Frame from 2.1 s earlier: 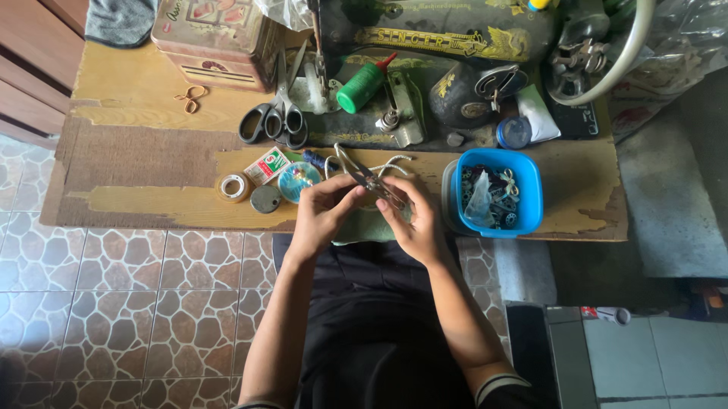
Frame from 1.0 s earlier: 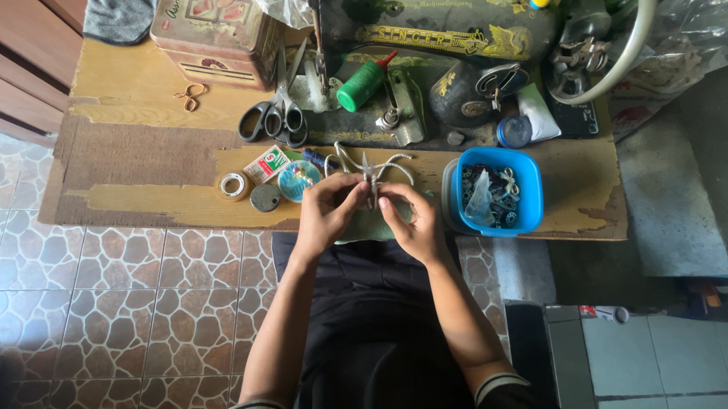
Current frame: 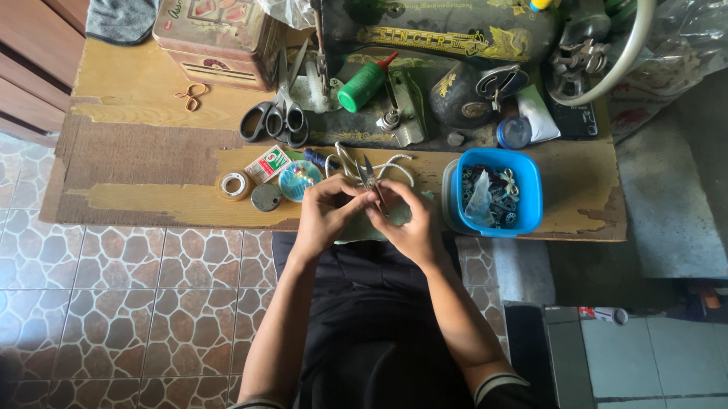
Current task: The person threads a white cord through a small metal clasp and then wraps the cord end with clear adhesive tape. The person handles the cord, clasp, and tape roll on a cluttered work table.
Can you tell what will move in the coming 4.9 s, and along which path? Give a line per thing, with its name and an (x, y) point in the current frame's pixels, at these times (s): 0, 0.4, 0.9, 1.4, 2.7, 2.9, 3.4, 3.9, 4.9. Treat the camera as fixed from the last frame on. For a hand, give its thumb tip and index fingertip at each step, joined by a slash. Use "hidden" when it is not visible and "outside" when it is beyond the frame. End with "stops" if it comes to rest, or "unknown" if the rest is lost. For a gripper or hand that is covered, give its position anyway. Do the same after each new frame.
left hand: (371, 199)/(367, 199) (367, 200)/(361, 165) (367, 206)/(363, 190) (368, 205)/(364, 190) (364, 193)/(363, 172) (363, 192)/(366, 170) (354, 193)/(359, 173) (357, 194)/(362, 179) (358, 195)/(360, 172)
right hand: (370, 208)/(379, 185) (375, 206)/(377, 186) (373, 210)/(374, 193) (373, 208)/(372, 192) (375, 213)/(373, 202) (374, 214)/(375, 201) stops

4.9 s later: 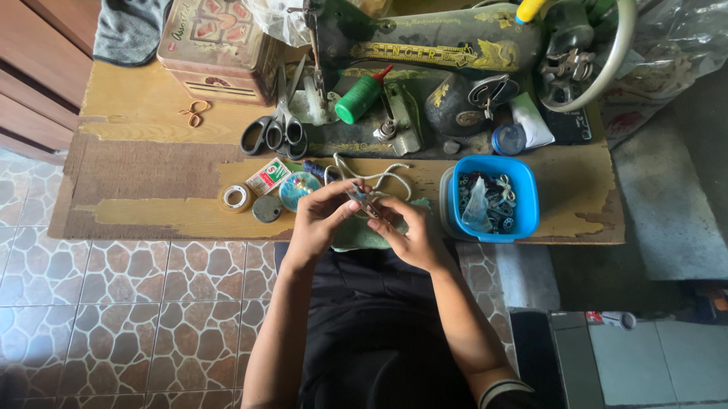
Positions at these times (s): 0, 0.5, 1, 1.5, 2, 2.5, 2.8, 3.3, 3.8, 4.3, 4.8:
left hand: (356, 205)/(359, 183) (355, 199)/(357, 185) (358, 204)/(357, 191) (356, 204)/(355, 192) (357, 203)/(357, 192) (355, 199)/(353, 177) (358, 200)/(359, 193) (358, 197)/(361, 192) (364, 197)/(368, 190) stops
right hand: (370, 222)/(372, 205) (370, 222)/(370, 200) (375, 221)/(369, 203) (374, 219)/(369, 204) (377, 218)/(370, 199) (380, 219)/(374, 202) (384, 216)/(376, 206) (380, 214)/(371, 216) (377, 222)/(376, 204) (372, 222)/(372, 200) (372, 218)/(372, 206)

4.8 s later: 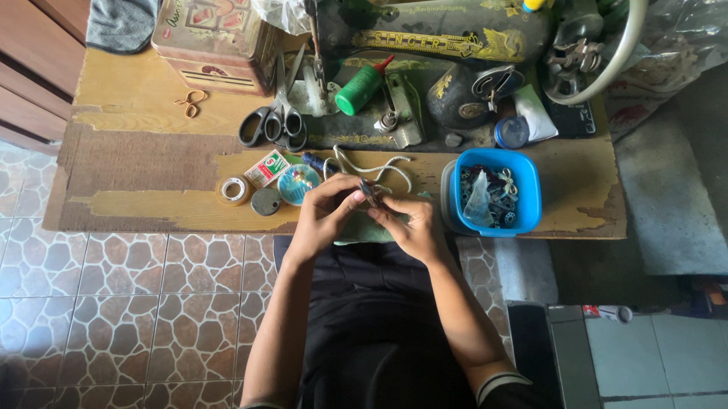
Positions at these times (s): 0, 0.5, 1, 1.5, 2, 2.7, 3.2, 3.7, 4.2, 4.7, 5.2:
small metal thread snips: (369, 194) (368, 194) (372, 194) (380, 187) (389, 178) (352, 180) (346, 161) (352, 152) stops
white cord: (371, 172) (371, 172) (371, 172) (371, 172) (371, 172) (323, 193) (331, 187) (331, 188) (303, 190) (330, 184) (383, 181)
left hand: (363, 196)/(368, 184) (361, 195)/(368, 187) (363, 193)/(368, 180) (368, 196)/(368, 179) (336, 192)/(332, 174) (297, 186)/(291, 173) (333, 202)/(323, 178) (322, 204)/(315, 185) (284, 210)/(275, 201) (326, 212)/(319, 193) (364, 192)/(370, 163)
right hand: (373, 212)/(372, 200) (372, 213)/(369, 194) (372, 213)/(376, 191) (382, 204)/(382, 184) (385, 196)/(383, 179) (353, 191)/(355, 171) (350, 170)/(351, 153) (358, 160)/(358, 144) (328, 196)/(332, 187) (354, 182)/(356, 175) (395, 218)/(395, 190)

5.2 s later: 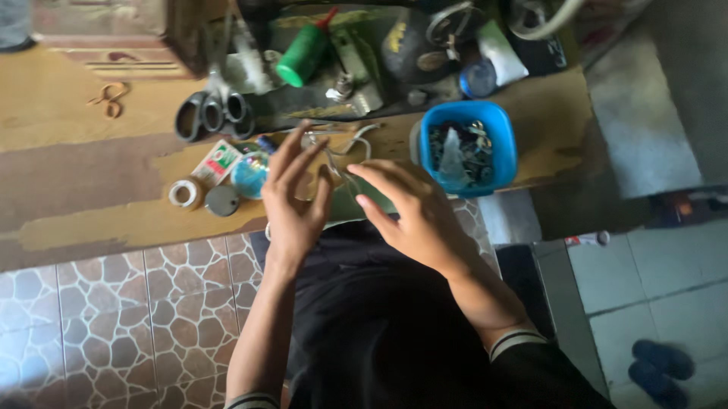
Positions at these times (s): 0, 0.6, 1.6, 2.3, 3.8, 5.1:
white cord: (340, 160) (320, 165) stops
small clear plastic bag: (452, 158) (452, 158) (440, 119) (468, 134) (461, 161) (461, 161)
small metal clasp: hidden hidden hidden (504, 124) (365, 169) (338, 177)
left hand: (325, 172)/(326, 138) (404, 163)/(397, 134) (433, 138)/(424, 130) (453, 148)/(454, 135) (332, 184)/(331, 173) (328, 186)/(315, 170)
right hand: (361, 199)/(355, 168) (479, 150)/(478, 138) (473, 146)/(474, 140) (512, 122)/(513, 120) (359, 187)/(370, 157) (350, 180)/(353, 169)

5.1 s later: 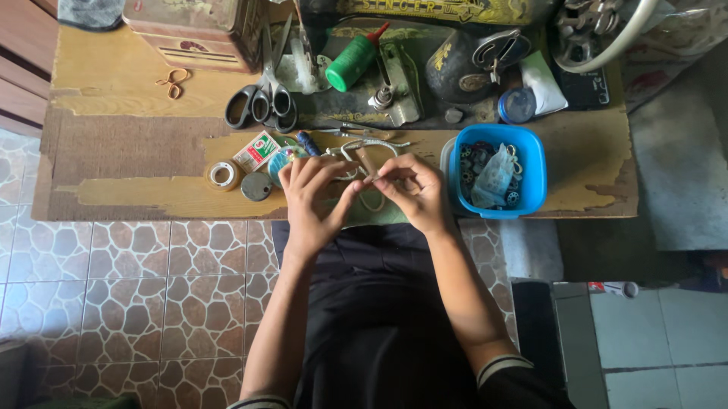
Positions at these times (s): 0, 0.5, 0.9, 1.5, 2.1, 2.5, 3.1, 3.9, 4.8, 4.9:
small metal clasp: (370, 178) (359, 182) (358, 179) (358, 182) (359, 183) (361, 178) (374, 182) (381, 192) stops
left hand: (360, 185)/(350, 168) (356, 187)/(347, 179) (353, 186)/(347, 174) (349, 189)/(340, 180) (353, 192)/(335, 190) (356, 190)/(347, 175) (366, 206)/(362, 186) (374, 217)/(361, 181) (372, 217)/(362, 184) (372, 210)/(364, 181)
right hand: (380, 183)/(385, 173) (367, 193)/(372, 183) (373, 180)/(373, 170) (368, 182)/(373, 173) (369, 186)/(372, 179) (371, 178)/(382, 174) (389, 175)/(389, 164) (388, 176)/(388, 167) (387, 180)/(388, 173) (385, 182)/(387, 172)

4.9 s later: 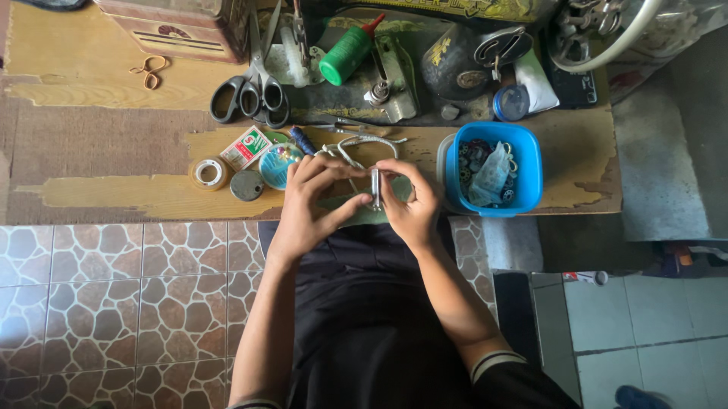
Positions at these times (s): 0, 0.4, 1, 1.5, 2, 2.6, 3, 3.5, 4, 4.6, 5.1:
small metal clasp: (377, 189) (373, 194) (366, 198) (365, 194) (363, 190) (356, 189) (370, 210) (367, 205) (366, 202) (367, 191) (354, 177)
left hand: (369, 204)/(360, 173) (363, 196)/(363, 175) (361, 202)/(359, 182) (360, 204)/(358, 184) (355, 198)/(352, 179) (350, 193)/(348, 177) (360, 199)/(359, 185) (358, 196)/(359, 183) (360, 197)/(359, 180) (360, 190)/(356, 176) (344, 183)/(341, 171)
right hand: (381, 174)/(383, 164) (377, 179)/(386, 166) (369, 187)/(378, 175) (367, 189)/(378, 184) (368, 183)/(376, 178) (374, 189)/(377, 181) (367, 191)/(380, 181) (368, 186)/(380, 182) (365, 185)/(377, 186) (366, 182)/(377, 179) (392, 170)/(382, 172)

